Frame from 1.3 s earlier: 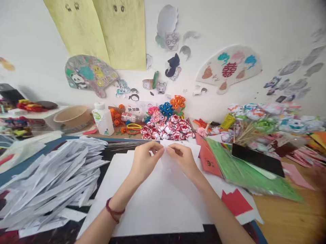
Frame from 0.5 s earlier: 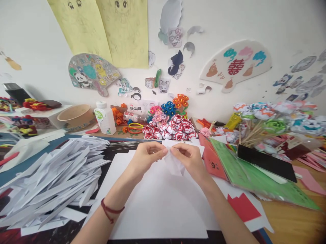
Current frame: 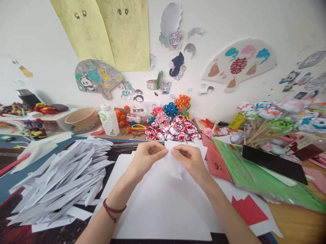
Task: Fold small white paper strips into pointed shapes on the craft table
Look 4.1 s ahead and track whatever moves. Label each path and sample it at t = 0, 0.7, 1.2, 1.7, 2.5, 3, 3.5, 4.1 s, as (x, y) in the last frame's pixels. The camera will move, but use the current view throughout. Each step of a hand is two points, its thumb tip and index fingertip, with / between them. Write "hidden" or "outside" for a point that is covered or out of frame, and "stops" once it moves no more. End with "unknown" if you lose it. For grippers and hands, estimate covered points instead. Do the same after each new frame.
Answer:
right hand: (172, 151)/(171, 155) (172, 151)/(170, 155) (171, 151)/(169, 155) (171, 157)/(170, 160) (169, 158)/(167, 159) (169, 156)/(168, 158) (171, 153)/(170, 155) (170, 154)/(170, 155)

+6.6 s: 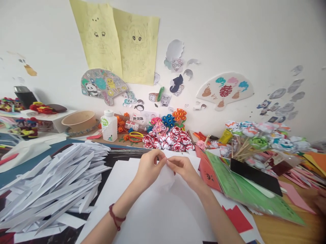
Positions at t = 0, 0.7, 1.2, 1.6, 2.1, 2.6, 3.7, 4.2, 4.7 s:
white paper piece with folded corners: (168, 176) (166, 180) (169, 176) (170, 173) (168, 163) (171, 174) (164, 189) stops
left hand: (165, 159)/(165, 162) (167, 163)/(167, 166) (156, 151)/(154, 154) (167, 157)/(167, 161) (164, 159)/(162, 161) (165, 177)/(162, 174) (156, 182)/(159, 183) (156, 183)/(161, 183) (155, 181)/(158, 185)
right hand: (168, 162)/(164, 164) (169, 165)/(168, 168) (169, 162)/(167, 165) (172, 160)/(170, 163) (175, 158)/(174, 154) (178, 172)/(178, 172) (172, 185)/(171, 186) stops

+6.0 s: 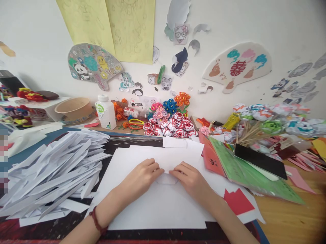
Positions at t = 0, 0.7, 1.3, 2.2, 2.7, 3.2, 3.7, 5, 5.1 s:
white paper piece with folded corners: (167, 178) (166, 179) (166, 179) (167, 178) (173, 163) (166, 176) stops
left hand: (159, 174)/(163, 174) (162, 178)/(160, 181) (157, 178)/(162, 176) (162, 172)/(162, 173) (168, 170)/(165, 166) (157, 172)/(157, 174) (157, 172)/(163, 174) (161, 181)/(160, 182) (161, 181)/(160, 183)
right hand: (176, 175)/(169, 173) (175, 177)/(171, 177) (180, 177)/(172, 176) (172, 174)/(173, 177) (175, 166)/(174, 166) (174, 175)/(176, 176) (174, 175)/(171, 175) (174, 177)/(171, 178) (174, 177)/(172, 179)

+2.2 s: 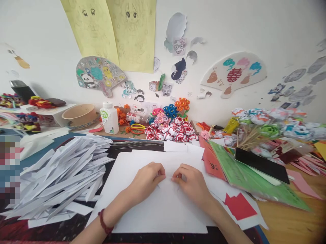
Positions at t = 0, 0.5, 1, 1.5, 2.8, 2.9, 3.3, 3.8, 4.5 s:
white paper piece with folded corners: (168, 182) (174, 166) (167, 180) (168, 182) (168, 182) (168, 182) (168, 183) (168, 184) (170, 180)
left hand: (163, 176)/(163, 177) (169, 174)/(166, 170) (158, 175)/(159, 178) (158, 176)/(165, 177) (163, 184)/(162, 186) (163, 184)/(162, 186) (164, 185)/(161, 188) (162, 180)/(161, 185) (163, 180)/(161, 183)
right hand: (174, 178)/(174, 180) (175, 169)/(175, 169) (175, 179)/(177, 180) (175, 179)/(172, 178) (175, 181)/(173, 182) (175, 181)/(174, 182) (176, 181)/(174, 184) (179, 184)/(174, 184) (179, 181)/(176, 184)

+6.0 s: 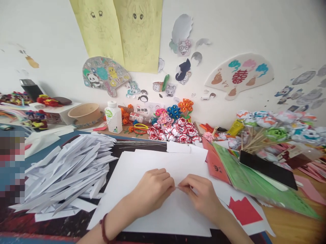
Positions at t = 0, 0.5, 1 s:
white paper piece with folded corners: (176, 188) (177, 181) (135, 152)
left hand: (174, 187)/(170, 191) (167, 182)/(165, 185) (122, 163)/(123, 164)
right hand: (182, 185)/(181, 192) (190, 176)/(188, 184) (193, 170)/(188, 164)

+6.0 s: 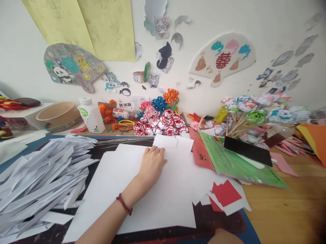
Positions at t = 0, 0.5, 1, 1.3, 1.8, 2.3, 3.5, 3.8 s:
small white paper strip: (165, 142) (165, 143) (148, 136) (147, 143) (154, 148) (154, 154) (152, 158) (152, 157)
left hand: (165, 160)/(164, 154) (166, 156)/(168, 150) (148, 142)/(152, 139) (145, 146)/(148, 143) (153, 153)/(157, 154) (157, 157)/(150, 162) (145, 147)/(146, 148) (145, 146)/(146, 149)

